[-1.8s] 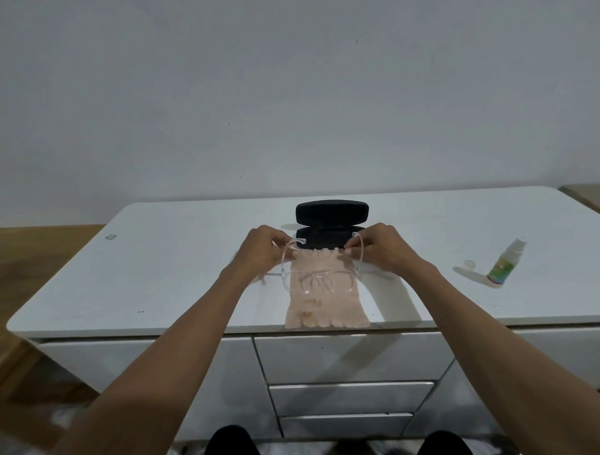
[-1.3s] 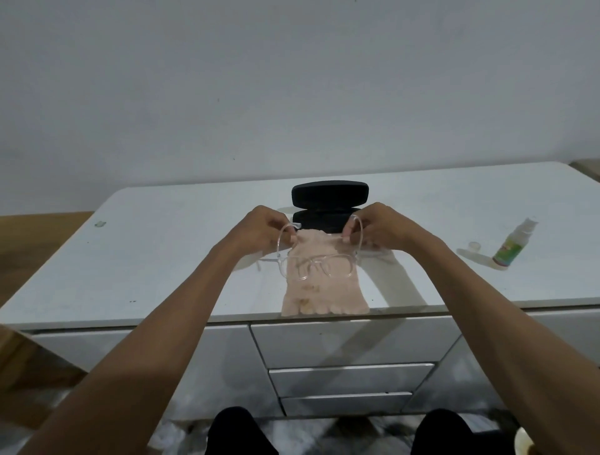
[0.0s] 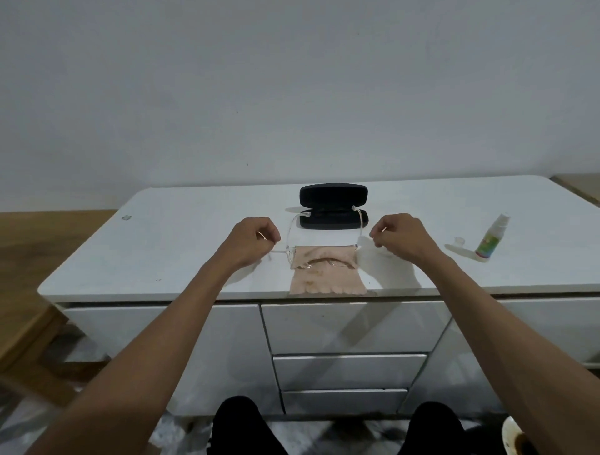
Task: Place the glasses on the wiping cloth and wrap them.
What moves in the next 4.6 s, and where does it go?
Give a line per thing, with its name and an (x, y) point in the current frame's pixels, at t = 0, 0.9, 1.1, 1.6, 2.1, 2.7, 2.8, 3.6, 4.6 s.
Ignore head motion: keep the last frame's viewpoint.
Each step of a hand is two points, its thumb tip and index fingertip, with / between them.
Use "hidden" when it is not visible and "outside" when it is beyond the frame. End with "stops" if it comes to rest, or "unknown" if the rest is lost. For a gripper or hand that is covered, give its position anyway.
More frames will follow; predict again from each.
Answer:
pink wiping cloth: (326, 270) (322, 262) (323, 255) stops
left hand: (264, 246)/(277, 244) (295, 266)/(297, 267) (295, 247)/(296, 248) (288, 251)/(284, 248) (291, 243)/(292, 234) (294, 245)/(310, 235) (294, 247)/(306, 240) (306, 267)/(307, 242) (308, 267)/(308, 248)
right hand: (379, 238)/(372, 239) (354, 256)/(350, 258) (355, 242)/(349, 242) (354, 243)/(362, 247) (354, 239)/(361, 223) (353, 233)/(347, 225) (349, 232)/(339, 224) (333, 266)/(335, 254) (340, 266)/(339, 250)

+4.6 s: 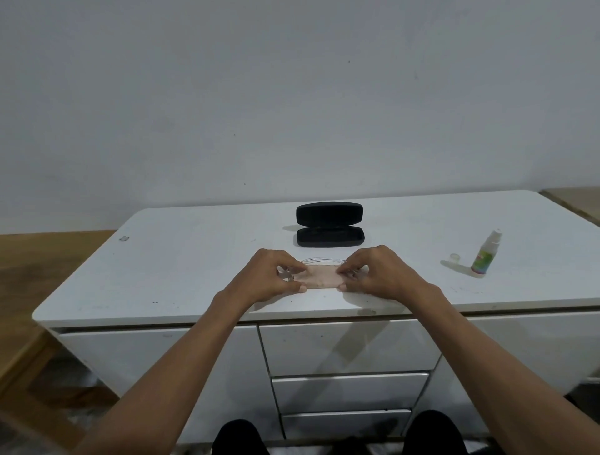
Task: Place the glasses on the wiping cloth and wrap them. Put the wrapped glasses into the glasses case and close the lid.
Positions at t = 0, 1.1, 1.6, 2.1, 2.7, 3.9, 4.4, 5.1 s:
clear-framed glasses: (322, 270) (328, 225) (329, 228) (329, 229) (328, 230) (329, 231) hidden hidden
pink wiping cloth: (321, 276) (327, 231) (328, 234) (328, 234) (327, 234) (329, 235) hidden hidden
black glasses case: (330, 224) (330, 224) (330, 224) (330, 224) (330, 224) (329, 225) (329, 233) (326, 211)
left hand: (306, 287)/(306, 267) (315, 239)/(317, 226) (316, 239)/(316, 230) (314, 245)/(313, 236) (310, 244)/(310, 241) (306, 203)/(306, 210) (302, 236)/(304, 227) (309, 224)/(301, 206)
right hand: (338, 285)/(337, 269) (344, 238)/(342, 230) (344, 236)/(342, 233) (348, 235)/(347, 236) (356, 238)/(350, 238) (351, 203)/(352, 206) (354, 239)/(358, 236) (344, 220)/(348, 203)

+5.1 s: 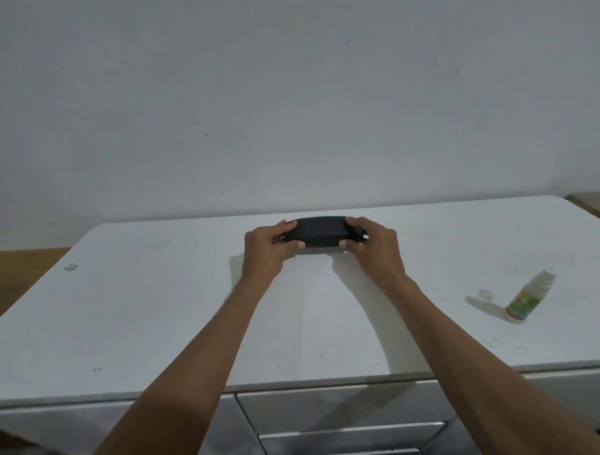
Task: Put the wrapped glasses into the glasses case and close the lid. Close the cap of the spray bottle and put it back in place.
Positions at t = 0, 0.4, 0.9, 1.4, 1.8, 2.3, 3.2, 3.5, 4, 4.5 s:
black glasses case: (322, 232) (317, 209) stops
small spray bottle with green label: (530, 296) (530, 296) (530, 296) (530, 296) (530, 296) (527, 294) (529, 290) (523, 282) (413, 220) (376, 194)
small clear bottle cap: (485, 296) (485, 296) (485, 296) (485, 296) (485, 296) (514, 267) (550, 270) (530, 261) (417, 203) (380, 177)
left hand: (300, 248)/(290, 225) (300, 221)/(292, 203) (309, 222)/(298, 200) (454, 266)/(451, 245) (504, 313)/(499, 285) (518, 271)/(516, 257) (554, 283)/(552, 258) (468, 282)/(442, 257) (358, 250)/(327, 238) (358, 251)/(326, 228)
right hand: (344, 243)/(348, 220) (336, 217)/(339, 199) (341, 214)/(346, 196) (499, 190)/(492, 174) (560, 287)/(578, 277) (515, 300)/(530, 289) (520, 300)/(529, 290) (512, 295)/(521, 287) (410, 230)/(412, 223) (373, 199)/(378, 195)

